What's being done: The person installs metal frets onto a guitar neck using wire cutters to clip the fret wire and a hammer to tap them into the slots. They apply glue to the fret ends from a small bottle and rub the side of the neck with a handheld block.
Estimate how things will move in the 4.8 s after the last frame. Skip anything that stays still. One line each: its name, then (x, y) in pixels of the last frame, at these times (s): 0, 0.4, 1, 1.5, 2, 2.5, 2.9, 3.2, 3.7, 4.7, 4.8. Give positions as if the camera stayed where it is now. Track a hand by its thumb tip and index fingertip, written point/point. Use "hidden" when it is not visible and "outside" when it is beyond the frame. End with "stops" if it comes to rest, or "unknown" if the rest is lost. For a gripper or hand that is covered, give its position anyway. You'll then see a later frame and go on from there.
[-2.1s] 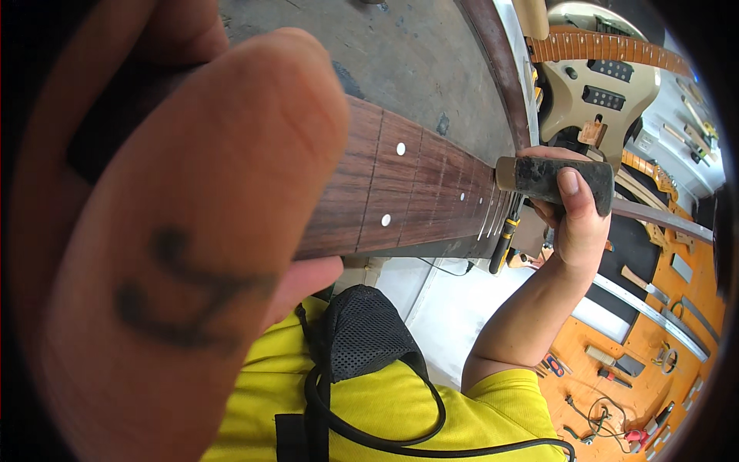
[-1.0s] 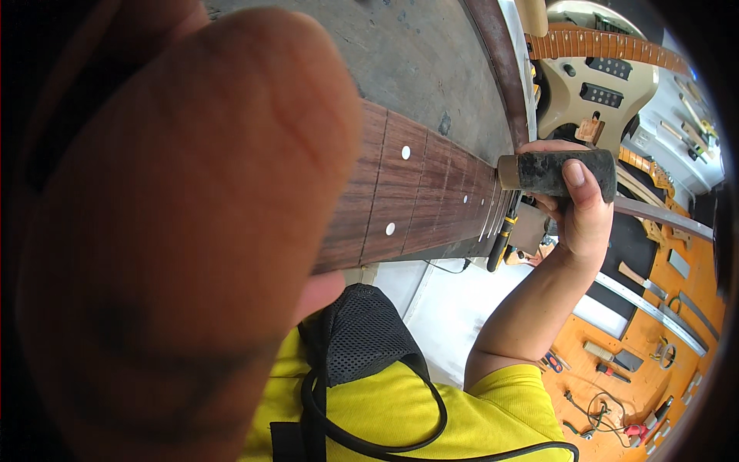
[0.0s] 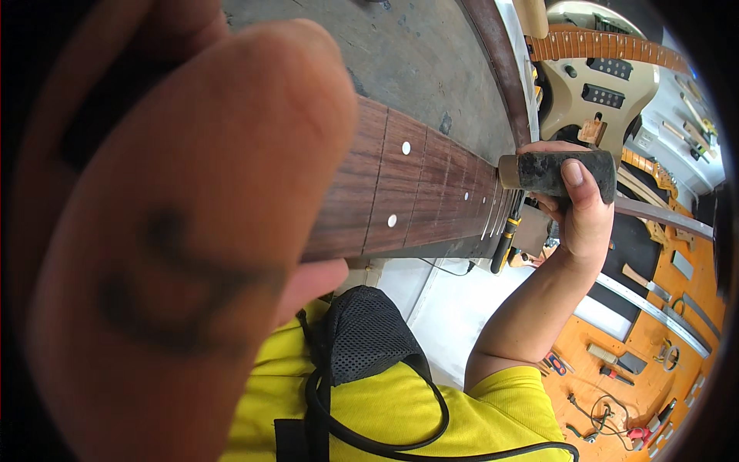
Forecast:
guitar neck with dark fretboard: (367, 179) (48, 132) (110, 136) (167, 125) hidden hidden hidden hidden hidden hidden hidden
dark handheld block: (557, 174) (532, 149) (535, 125) (535, 123) (505, 108) (515, 114) stops
left hand: (280, 245)/(270, 123) (306, 236)/(276, 98) (277, 199)/(253, 60) (274, 200)/(262, 56) (284, 180)/(268, 39) (284, 179)/(262, 31) (281, 183)/(260, 32) (283, 177)/(262, 30) (281, 172)/(263, 32) (283, 180)/(269, 35) (283, 178)/(270, 32)
right hand: (564, 162)/(529, 156) (516, 141)/(521, 139) (523, 125)/(523, 95) (519, 131)/(512, 104) (505, 103)/(509, 94) (512, 110)/(511, 106) (507, 107)/(505, 97) (508, 102)/(510, 96) (509, 107)/(507, 109) (506, 106)/(507, 99) (510, 107)/(508, 102)

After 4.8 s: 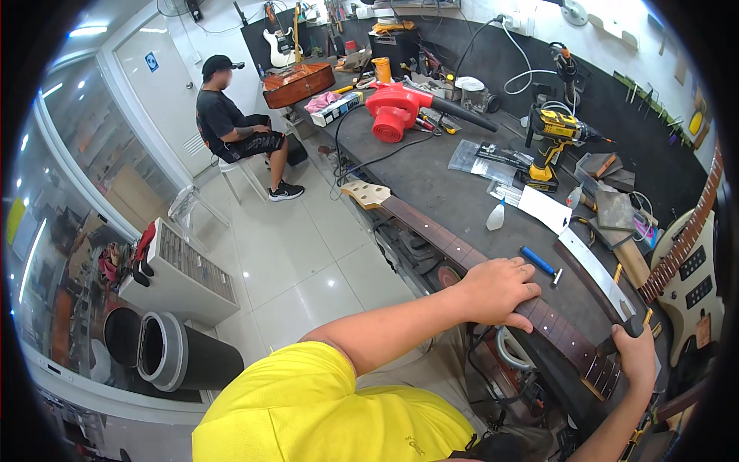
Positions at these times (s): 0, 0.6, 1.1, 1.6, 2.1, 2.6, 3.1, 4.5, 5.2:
guitar neck with dark fretboard: (476, 263) (502, 288) (512, 295) (521, 302) (522, 303) (515, 298) (515, 300) (534, 313) (544, 319)
dark handheld block: (624, 334) (624, 327) (619, 332) (620, 333) (620, 334) (628, 346) (634, 402) hidden hidden
small glue bottle with blue tip: (497, 216) (497, 216) (497, 216) (497, 216) (497, 216) (497, 216) (497, 216) (575, 283) (577, 308)
right hand: (617, 329)/(625, 332) (611, 328)/(616, 326) (609, 327)/(615, 338) (612, 324)/(616, 335) (611, 327)/(617, 335) (621, 332)/(623, 343) (624, 394)/(646, 391) (591, 386)/(621, 367) (590, 388)/(622, 366)

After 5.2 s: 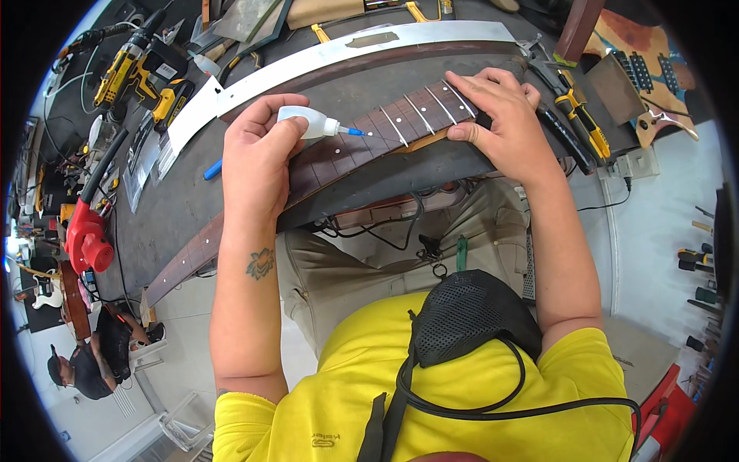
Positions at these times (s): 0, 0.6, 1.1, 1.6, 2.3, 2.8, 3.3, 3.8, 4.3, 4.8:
small glue bottle with blue tip: (309, 122) (310, 119) (308, 117) (308, 117) (306, 117) (303, 115) (298, 112) (295, 111) (304, 102) (333, 71)
left hand: (299, 117)/(305, 100) (301, 114)/(306, 98) (298, 111)/(304, 97) (298, 110)/(305, 97) (297, 108)/(303, 96) (296, 106)/(300, 95) (290, 103)/(293, 93) (287, 102)/(288, 94) (286, 96)/(301, 78) (326, 61)/(325, 50)

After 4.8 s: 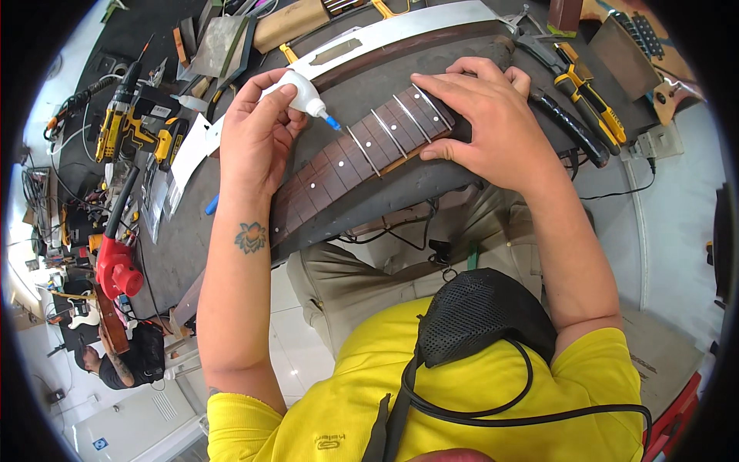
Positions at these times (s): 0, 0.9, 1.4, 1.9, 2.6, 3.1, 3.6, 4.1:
small glue bottle with blue tip: (301, 95) (317, 99) (304, 91) (298, 86) (288, 84) (281, 83) (284, 84) (293, 84)
left hand: (289, 88)/(291, 74) (307, 91)/(306, 73) (294, 84)/(294, 67) (285, 80)/(287, 65) (275, 79)/(275, 64) (270, 79)/(270, 66) (270, 79)/(275, 69) (280, 82)/(282, 67)

